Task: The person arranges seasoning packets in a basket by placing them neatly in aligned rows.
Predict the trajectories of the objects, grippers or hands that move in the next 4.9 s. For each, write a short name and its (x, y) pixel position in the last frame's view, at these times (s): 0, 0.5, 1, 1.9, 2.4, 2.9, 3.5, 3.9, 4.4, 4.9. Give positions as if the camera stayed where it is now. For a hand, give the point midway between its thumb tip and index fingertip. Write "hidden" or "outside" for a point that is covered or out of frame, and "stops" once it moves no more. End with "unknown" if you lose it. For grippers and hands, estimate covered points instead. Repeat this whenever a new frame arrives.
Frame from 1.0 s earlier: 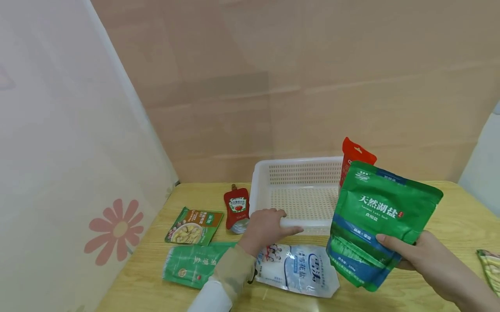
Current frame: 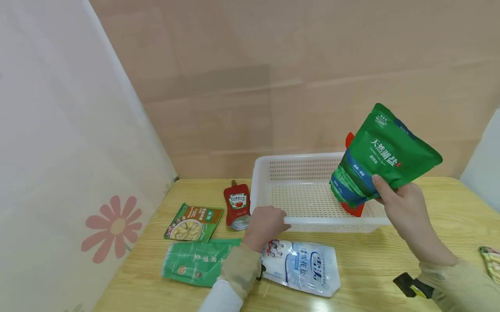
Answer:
dark green salt pouch with blue stripes: (377, 162) (345, 168) (337, 173) (332, 181) stops
right hand: (382, 174) (354, 177) (347, 181) (344, 187) (342, 196) (345, 203) (347, 202) (347, 203) (349, 223) (349, 235)

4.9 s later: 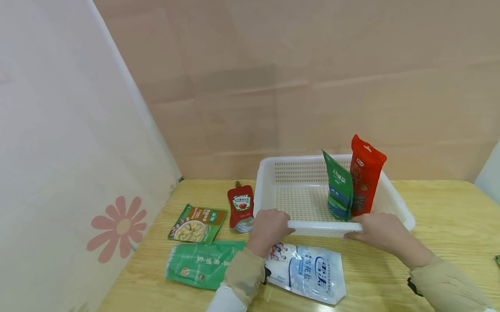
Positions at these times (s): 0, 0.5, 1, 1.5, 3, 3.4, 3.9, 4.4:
left hand: (295, 232) (295, 233) (298, 234) (258, 256) (193, 267) (198, 266) (203, 266) (201, 258)

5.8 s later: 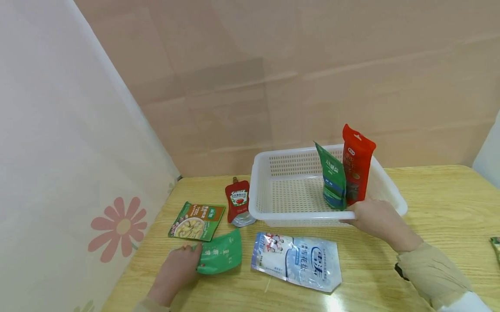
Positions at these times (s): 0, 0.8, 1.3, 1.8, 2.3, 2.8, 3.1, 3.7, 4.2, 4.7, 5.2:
light green salt pouch: (212, 256) (210, 250) (215, 248) (206, 240) (205, 230) (207, 227) (221, 225) (253, 220) (258, 218) (269, 219) (270, 217)
left hand: (198, 259) (194, 261) (200, 259) (199, 248) (208, 244) (222, 236) (236, 232) (268, 231) (275, 229) (285, 229) (284, 224)
right hand: (352, 226) (351, 226) (351, 225) (351, 225) (351, 225) (351, 225) (351, 224) (350, 224) (350, 223) (344, 219) (314, 228)

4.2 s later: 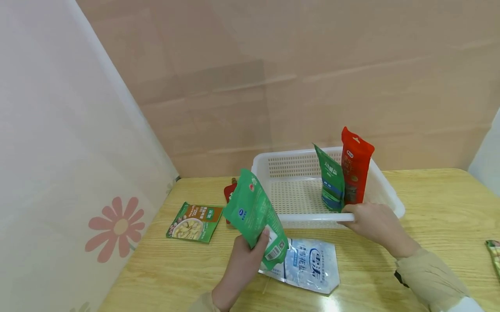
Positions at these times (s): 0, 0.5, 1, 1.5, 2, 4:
light green salt pouch: (257, 219) (268, 220) (269, 218) (276, 218) (298, 209) (322, 228)
left hand: (274, 230) (284, 230) (283, 225) (292, 223) (287, 217) (305, 239)
right hand: (347, 224) (342, 221) (313, 229) (293, 248) (308, 231) (327, 238)

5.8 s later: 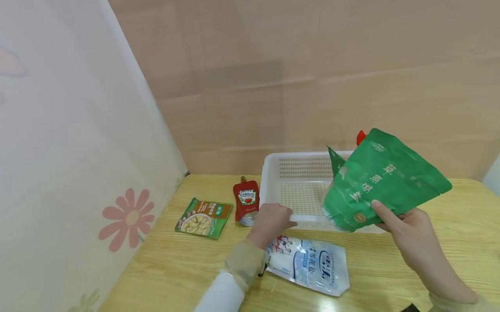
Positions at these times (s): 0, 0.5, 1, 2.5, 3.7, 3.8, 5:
light green salt pouch: (377, 182) (342, 165) (329, 167) (322, 182) stops
right hand: (378, 202) (353, 183) (338, 178) (333, 197) (334, 202) (335, 200) (339, 202)

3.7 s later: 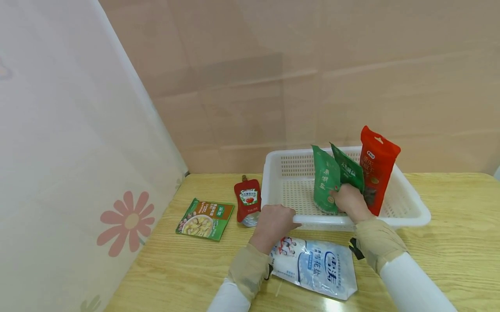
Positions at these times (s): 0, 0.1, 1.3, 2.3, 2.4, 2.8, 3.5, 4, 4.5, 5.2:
right hand: (339, 201) (340, 199) (343, 201) (341, 204) (341, 205) (342, 210) (345, 233) unknown

